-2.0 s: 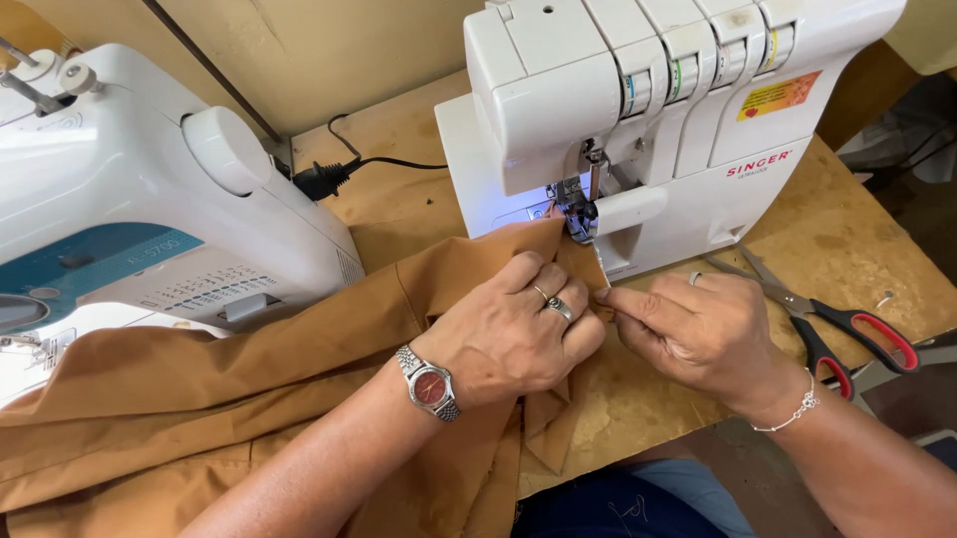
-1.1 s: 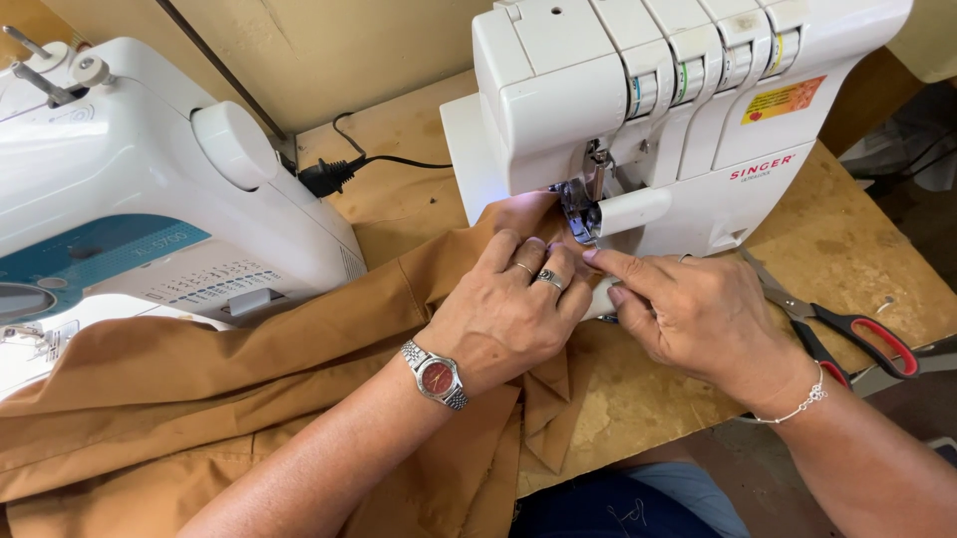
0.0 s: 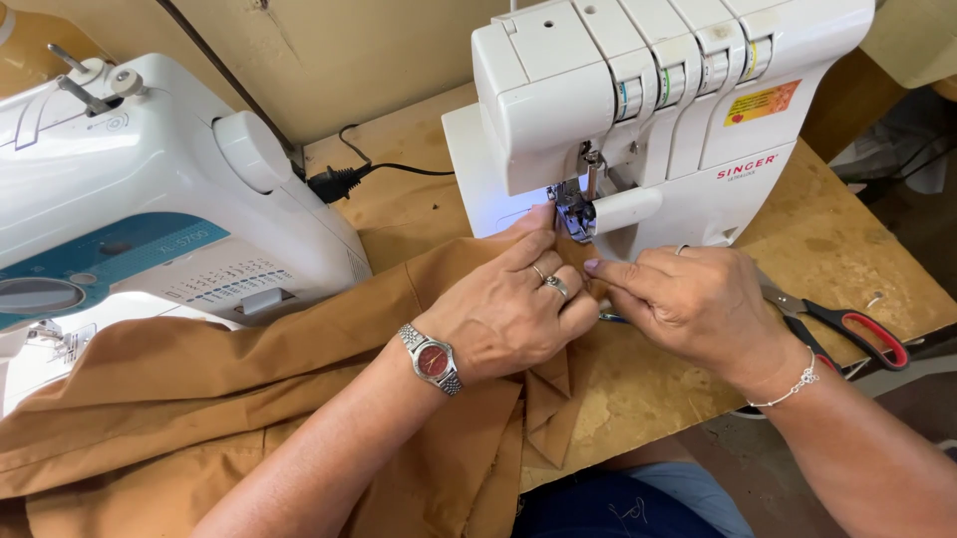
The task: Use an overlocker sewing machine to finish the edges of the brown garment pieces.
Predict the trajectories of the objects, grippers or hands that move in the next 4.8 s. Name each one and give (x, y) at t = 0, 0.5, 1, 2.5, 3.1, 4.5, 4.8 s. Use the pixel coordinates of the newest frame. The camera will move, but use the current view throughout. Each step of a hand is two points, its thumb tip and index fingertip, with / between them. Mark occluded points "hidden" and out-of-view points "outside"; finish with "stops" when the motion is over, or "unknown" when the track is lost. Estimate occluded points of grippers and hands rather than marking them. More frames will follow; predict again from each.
brown garment: (292, 383) (304, 373) (308, 368) (280, 399) (278, 396) (314, 352) (311, 352)
left hand: (571, 280)/(566, 302) (576, 286)/(570, 293) (582, 295)/(567, 266) (556, 290)/(559, 266) (560, 244)/(551, 248) (579, 305)/(561, 272) (581, 308)/(557, 252)
right hand: (608, 273)/(591, 263) (610, 302)/(593, 283) (593, 321)/(589, 264) (575, 237)/(586, 242) (585, 236)/(596, 237) (589, 292)/(577, 277) (590, 277)/(572, 262)

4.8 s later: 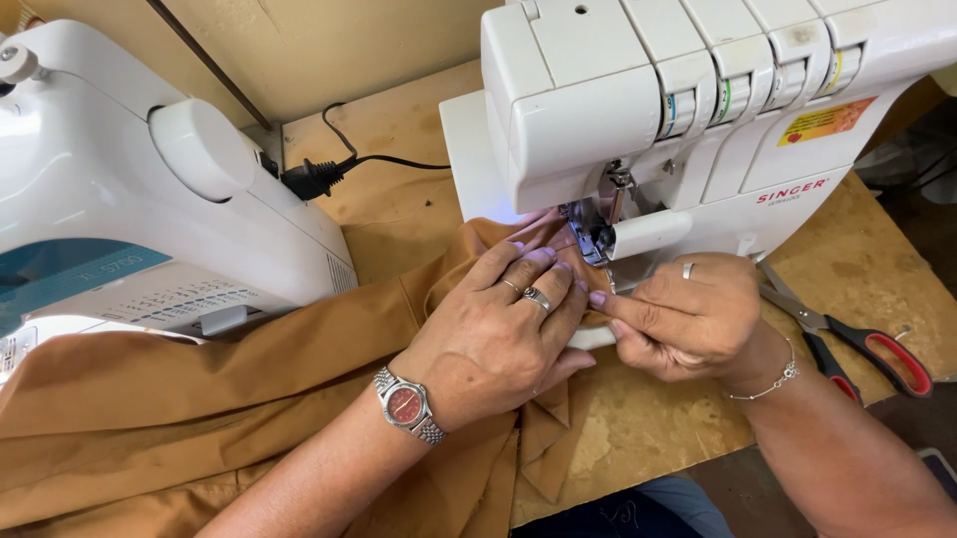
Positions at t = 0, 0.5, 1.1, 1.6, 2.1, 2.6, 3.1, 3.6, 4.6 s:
brown garment: (284, 398) (254, 423) (229, 472) (244, 467) (271, 461) (290, 428) (299, 414) stops
left hand: (602, 350)/(579, 285) (534, 280)/(556, 256) (558, 268)/(544, 255) (596, 306)/(591, 290) (608, 357)/(587, 389) (603, 371)/(618, 344) (600, 337)/(609, 316) (590, 306)/(603, 289) (588, 288)/(591, 296)
right hand: (617, 317)/(595, 296) (613, 293)/(600, 290) (603, 270)/(594, 250) (628, 281)/(625, 297) (634, 364)/(634, 361) (646, 369)/(632, 351) (647, 337)/(630, 326) (643, 303)/(626, 299) (662, 296)/(654, 303)

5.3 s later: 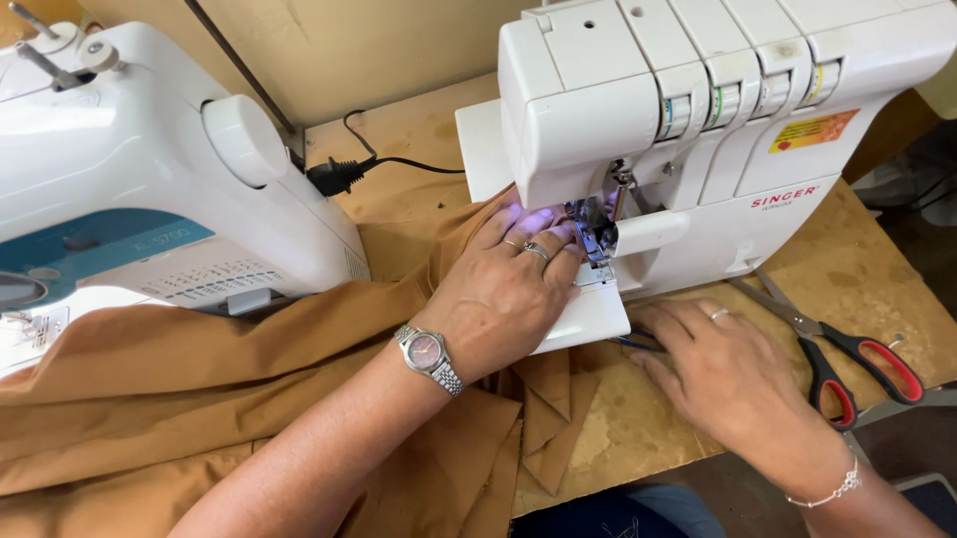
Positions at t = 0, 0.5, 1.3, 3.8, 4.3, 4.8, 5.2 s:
brown garment: (277, 389) (234, 415) (225, 436) outside outside (183, 521) outside
blue thread snips: (640, 341) (634, 333) (624, 320) hidden hidden hidden hidden
left hand: (580, 282)/(575, 246) (588, 288)/(545, 230) (500, 244)/(484, 247) outside unknown
right hand: (638, 357)/(643, 318) (678, 346)/(648, 324) (630, 337)/(655, 304) unknown

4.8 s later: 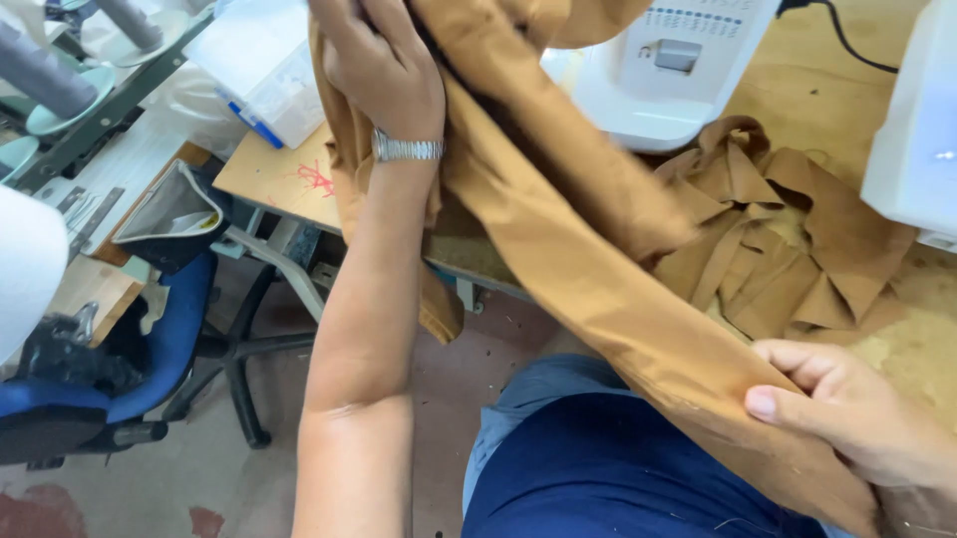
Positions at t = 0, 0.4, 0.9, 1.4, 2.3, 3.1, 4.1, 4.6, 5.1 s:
brown garment: (516, 194) (562, 192) (665, 120) (673, 107) (593, 188) (646, 122) (636, 119) (652, 129) (645, 141)
right hand: (753, 388)/(716, 365) (946, 283)/(929, 250) outside outside (889, 337)/(907, 334) (928, 362)/outside outside outside outside

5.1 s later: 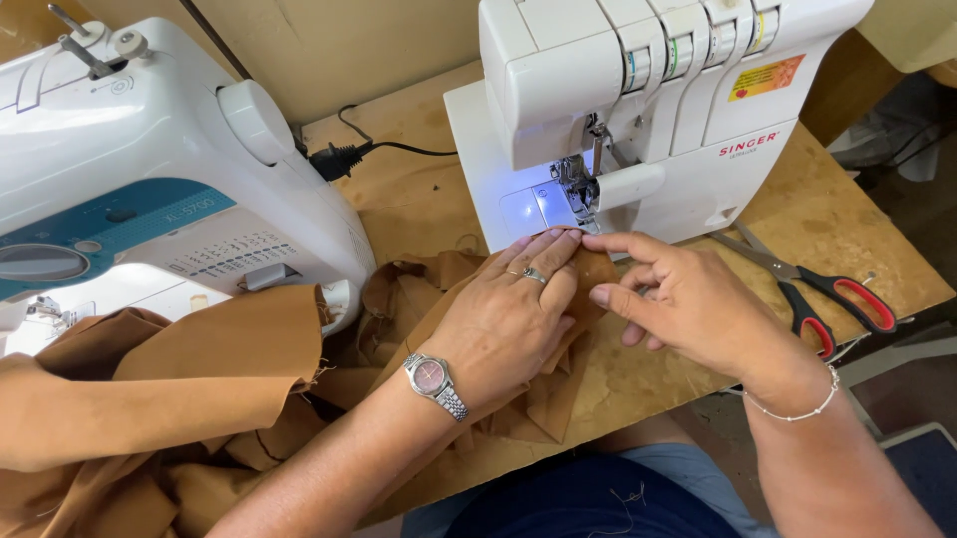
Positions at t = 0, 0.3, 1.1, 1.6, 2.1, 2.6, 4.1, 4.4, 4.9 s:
brown garment: (269, 403) (273, 397) (270, 393) (268, 389) (284, 356) (285, 350) (227, 399) (260, 410) (281, 390)
left hand: (567, 317)/(572, 269) (569, 313)/(579, 232) (591, 329)/(590, 220) (573, 347)/(584, 248) (574, 345)/(583, 240) (561, 312)/(571, 218) (481, 183)/(497, 192) (554, 286)/(554, 261) (575, 296)/(590, 276)
right hand: (600, 293)/(583, 248) (622, 274)/(599, 254) (590, 201)/(624, 210) (609, 300)/(597, 250) (600, 298)/(597, 245) (575, 285)/(586, 227) (551, 245)/(582, 242) (562, 231)/(581, 249) (616, 282)/(612, 297)

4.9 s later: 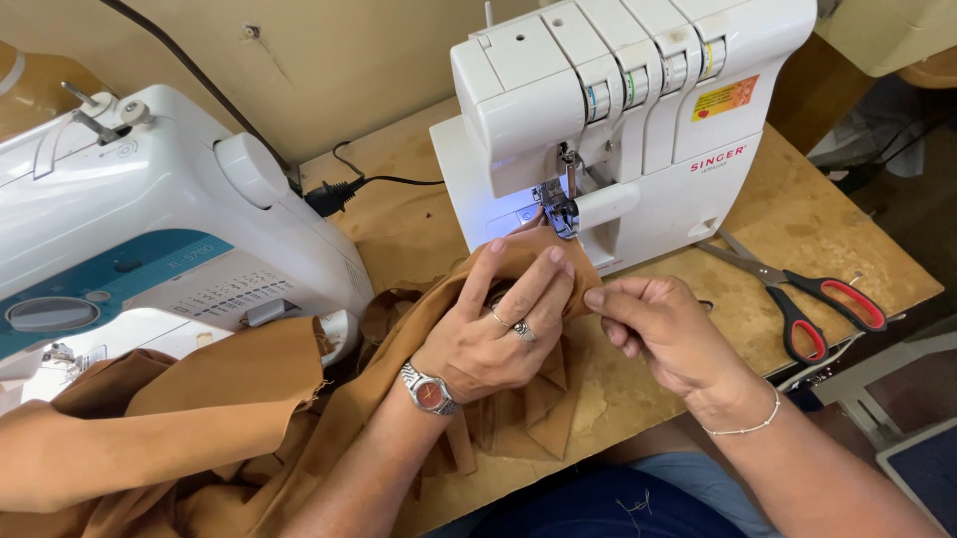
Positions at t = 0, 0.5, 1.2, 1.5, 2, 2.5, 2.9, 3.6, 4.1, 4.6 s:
brown garment: (277, 418) (281, 408) (283, 387) (284, 388) (281, 390) (272, 406) (233, 436) (206, 448) (201, 453) (266, 431)
left hand: (548, 313)/(564, 292) (561, 299)/(562, 290) (565, 300)/(563, 296) (563, 289)/(563, 281) (552, 268)/(553, 262) (539, 241)/(540, 230) (459, 279)/(458, 268) (463, 221)/(457, 218) (464, 200)/(453, 206) (536, 245)/(536, 243)
right hand: (597, 295)/(595, 309) (581, 292)/(575, 276) (591, 292)/(589, 288) (594, 273)/(591, 273) (590, 249)/(582, 250) (546, 262)/(566, 248) (530, 257)/(568, 243) (562, 240)/(564, 250) (564, 240)/(563, 248) (585, 242)/(596, 243)

